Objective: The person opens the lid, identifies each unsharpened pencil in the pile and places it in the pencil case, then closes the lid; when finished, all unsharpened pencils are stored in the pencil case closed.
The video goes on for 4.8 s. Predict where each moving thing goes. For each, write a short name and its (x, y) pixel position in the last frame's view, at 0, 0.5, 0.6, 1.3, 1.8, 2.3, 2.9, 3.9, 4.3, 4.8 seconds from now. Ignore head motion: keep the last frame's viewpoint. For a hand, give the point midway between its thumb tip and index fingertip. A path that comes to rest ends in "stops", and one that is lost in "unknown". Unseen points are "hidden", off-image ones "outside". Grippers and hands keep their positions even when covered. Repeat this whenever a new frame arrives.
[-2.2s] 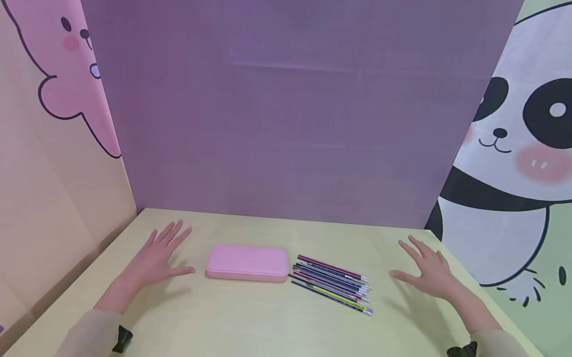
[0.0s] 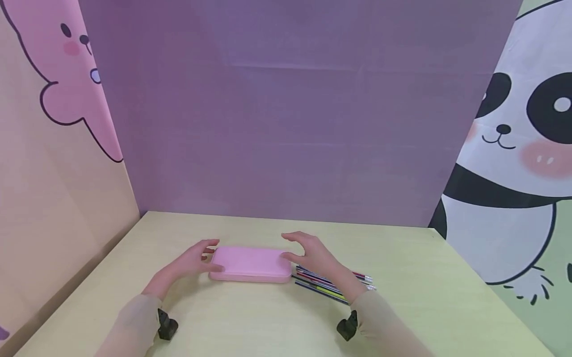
right hand: (293, 244) (274, 250) (272, 252) (265, 265) (266, 264) (266, 259) (265, 258) stops

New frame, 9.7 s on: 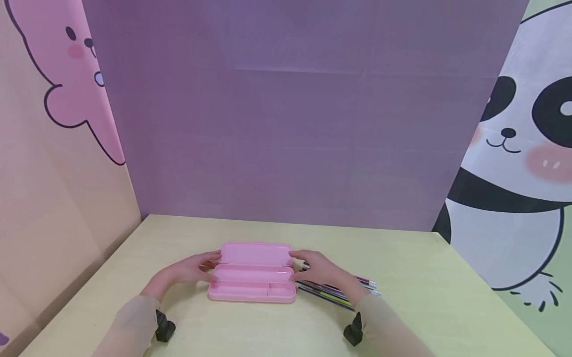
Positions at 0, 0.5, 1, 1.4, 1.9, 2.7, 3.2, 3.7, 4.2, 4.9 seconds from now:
red striped pencil: hidden hidden (339, 271) (339, 271) (339, 271) (339, 271) (340, 272) (340, 271) (341, 267) (331, 261)
right hand: (299, 262) (312, 254) (327, 252) (342, 254) (356, 263) (362, 272) (364, 273) (364, 273) (365, 268) (358, 261)

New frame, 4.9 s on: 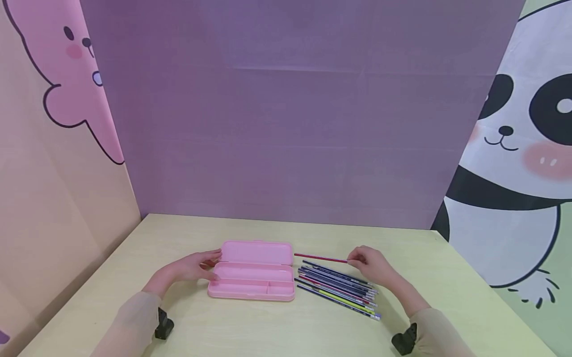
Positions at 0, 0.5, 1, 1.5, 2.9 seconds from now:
red striped pencil: (330, 259) (316, 258) (298, 261) (275, 264) (256, 268)
right hand: (357, 259) (344, 258) (326, 260) (305, 262) (285, 264)

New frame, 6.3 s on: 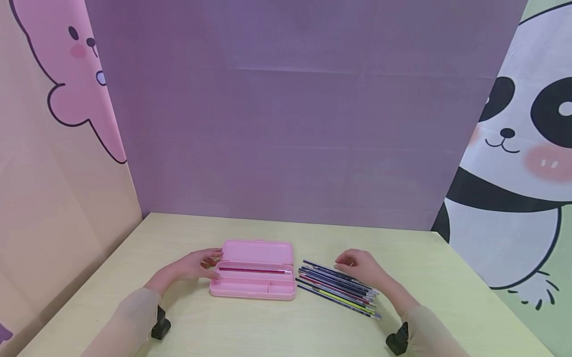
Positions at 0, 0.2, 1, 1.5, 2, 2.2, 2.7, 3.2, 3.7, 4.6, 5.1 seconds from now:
dark blue striped pencil: (338, 274) (338, 274) (338, 274) (339, 271) (340, 271) (340, 270) (339, 263) (329, 256) (318, 256) (293, 260) (276, 263)
right hand: (345, 262) (350, 264) (356, 271) (359, 273) (361, 273) (361, 272) (360, 262) (352, 257) (341, 258) (318, 260) (303, 262)

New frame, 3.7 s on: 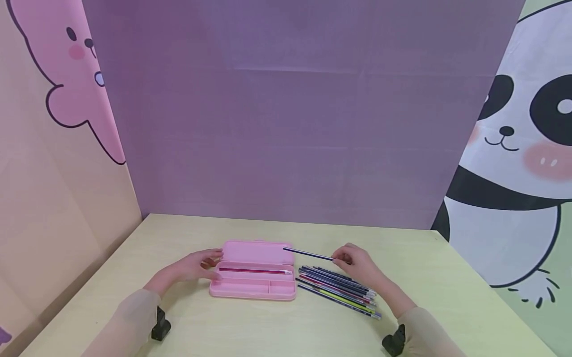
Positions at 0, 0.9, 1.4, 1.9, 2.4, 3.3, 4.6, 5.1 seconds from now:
dark blue striped pencil: (318, 256) (293, 260) (276, 263) (256, 268) (257, 272) stops
right hand: (342, 258) (319, 260) (303, 262) (288, 265) (283, 268) (281, 270) (289, 263) (295, 260)

